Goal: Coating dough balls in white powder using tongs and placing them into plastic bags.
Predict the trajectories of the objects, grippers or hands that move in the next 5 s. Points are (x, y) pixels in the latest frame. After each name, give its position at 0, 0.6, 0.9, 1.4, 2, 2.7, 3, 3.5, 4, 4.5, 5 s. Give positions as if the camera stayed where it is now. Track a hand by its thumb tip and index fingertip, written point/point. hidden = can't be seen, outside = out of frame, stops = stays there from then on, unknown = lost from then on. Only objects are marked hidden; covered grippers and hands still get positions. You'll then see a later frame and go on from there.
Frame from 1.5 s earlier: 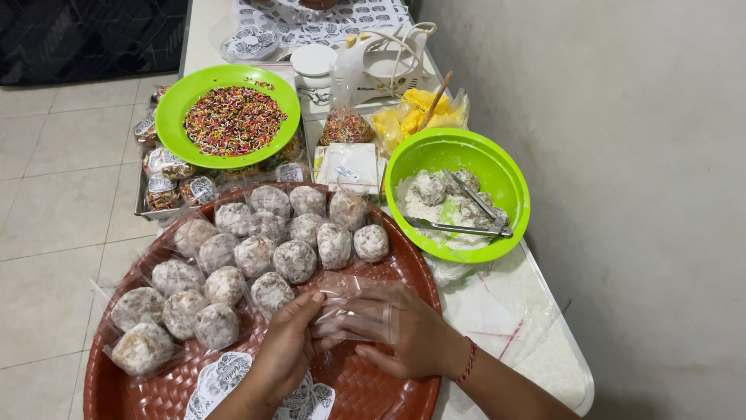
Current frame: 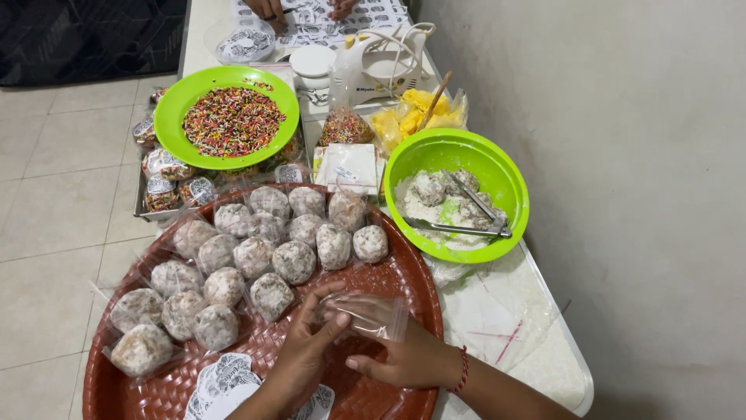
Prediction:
small clear plastic bag: (361, 315) (363, 317) (360, 334) (350, 333) (341, 324) (339, 320) (338, 316) (338, 313) (334, 319) stops
metal tongs: (472, 217) (472, 217) (472, 217) (472, 217) (472, 217) (472, 217) (466, 211) (459, 207) (473, 207) (447, 214) (434, 202)
left hand: (346, 317)/(343, 287) (357, 335)/(358, 301) (372, 371)/(368, 300) (372, 347)/(372, 315) (365, 342)/(359, 304) (363, 345)/(356, 300) (361, 340)/(353, 294) (361, 341)/(338, 282) (358, 342)/(350, 298) (356, 344)/(344, 297) (357, 343)/(343, 292)
right hand: (345, 360)/(327, 314) (355, 347)/(342, 334) (354, 376)/(346, 366) (354, 364)/(347, 355) (359, 349)/(351, 325) (480, 244)/(479, 228) (466, 227)/(478, 184) (457, 234)/(464, 187) (503, 222)/(507, 219) (462, 230)/(457, 206) (447, 215)/(446, 200)

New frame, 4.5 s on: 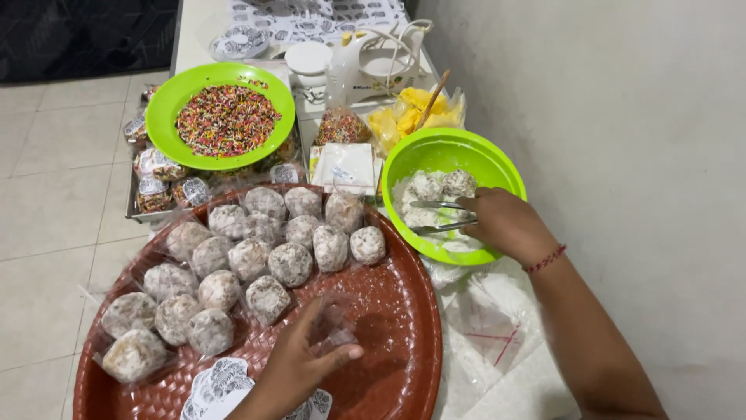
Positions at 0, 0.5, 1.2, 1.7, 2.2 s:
metal tongs: (450, 216) (437, 204) (462, 186) (463, 180) (451, 193)
right hand: (464, 232)/(460, 208) (450, 217)/(448, 201) (480, 195)/(478, 181) (478, 196)/(482, 179) (460, 211)/(469, 185)

